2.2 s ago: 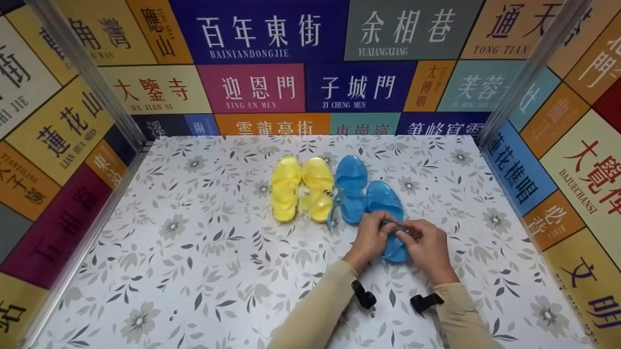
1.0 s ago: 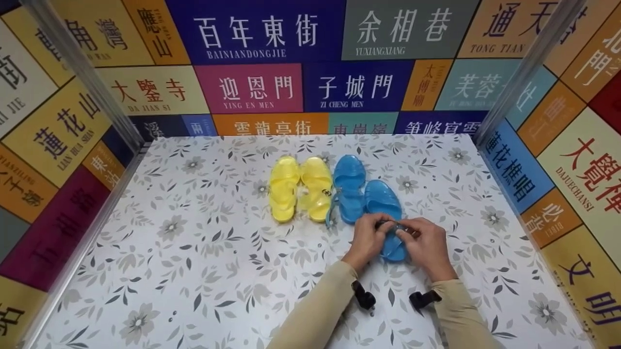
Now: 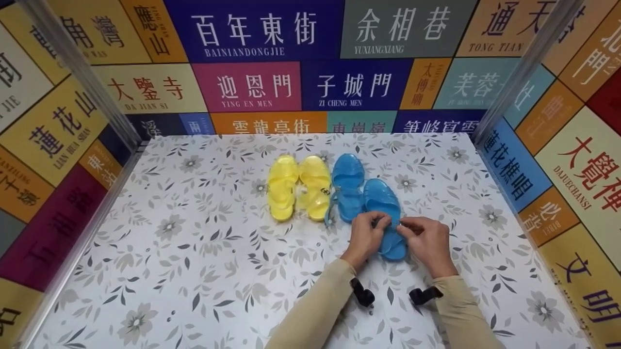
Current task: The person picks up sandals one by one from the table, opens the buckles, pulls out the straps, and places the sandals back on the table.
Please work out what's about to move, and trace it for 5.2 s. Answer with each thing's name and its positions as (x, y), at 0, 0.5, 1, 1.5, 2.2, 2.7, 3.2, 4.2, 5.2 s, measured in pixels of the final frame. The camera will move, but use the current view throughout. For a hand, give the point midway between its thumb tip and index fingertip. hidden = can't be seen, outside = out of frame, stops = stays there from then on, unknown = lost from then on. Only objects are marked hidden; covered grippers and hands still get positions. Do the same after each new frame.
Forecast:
left hand: (397, 215) (407, 215) (401, 216) (406, 216) (403, 216) (400, 215) (401, 215) (400, 216) (387, 230)
right hand: (405, 219) (404, 219) (405, 219) (402, 220) (403, 219) (403, 220) (404, 220) (405, 219) (407, 233)

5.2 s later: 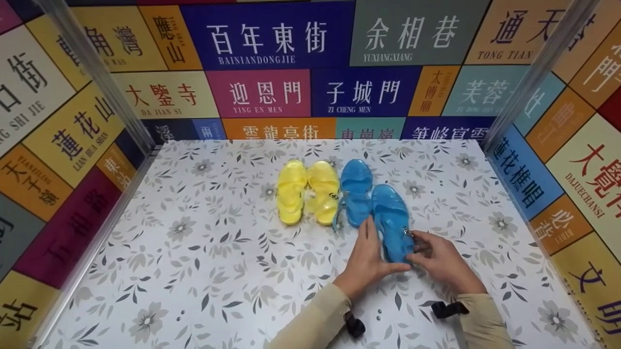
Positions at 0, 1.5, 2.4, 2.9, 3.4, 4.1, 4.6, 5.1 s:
blue jelly sandal: (393, 222) (398, 215) (396, 202) (394, 197) (393, 193) stops
left hand: (395, 235) (406, 237) (401, 221) (400, 215) (393, 209) (392, 208) (392, 212) (395, 222)
right hand: (415, 239) (408, 243) (411, 229) (409, 223) (409, 215) stops

